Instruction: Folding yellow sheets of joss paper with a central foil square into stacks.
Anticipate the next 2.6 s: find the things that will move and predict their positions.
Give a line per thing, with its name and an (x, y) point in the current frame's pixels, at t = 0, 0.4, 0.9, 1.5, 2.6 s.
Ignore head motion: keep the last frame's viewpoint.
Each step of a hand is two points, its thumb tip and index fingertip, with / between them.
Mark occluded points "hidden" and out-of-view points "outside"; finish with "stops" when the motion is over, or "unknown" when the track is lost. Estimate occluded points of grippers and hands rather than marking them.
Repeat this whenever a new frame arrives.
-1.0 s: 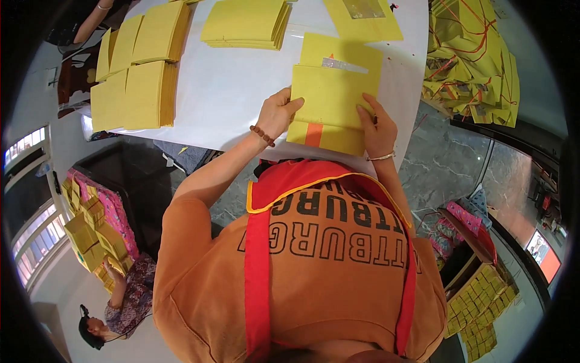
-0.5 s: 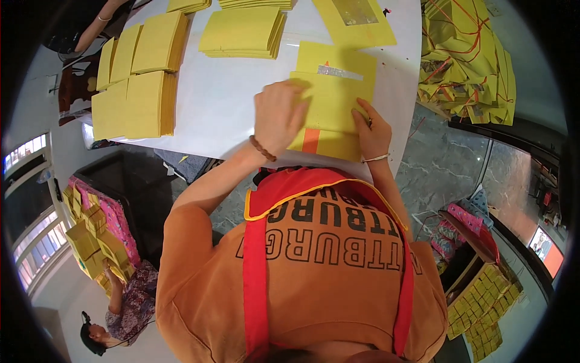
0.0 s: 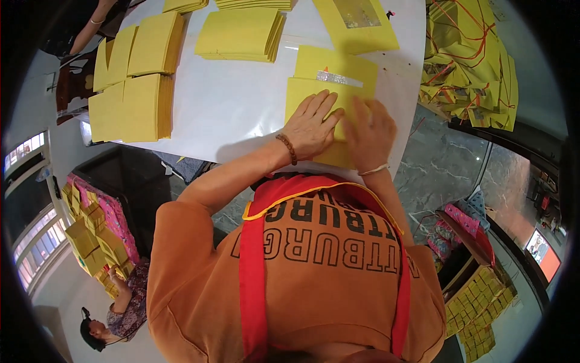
folded yellow joss paper sheet: (326, 109) (323, 109) (326, 107) (234, 26) (242, 30)
left hand: (330, 128)/(340, 109) (320, 120)/(326, 102) (320, 133)/(333, 107) (217, 40)/(237, 22) (222, 58)/(252, 27)
right hand: (346, 120)/(356, 98) (320, 124)/(332, 95) (352, 111)/(352, 79) (389, 100)/(384, 85) (347, 133)/(348, 120)

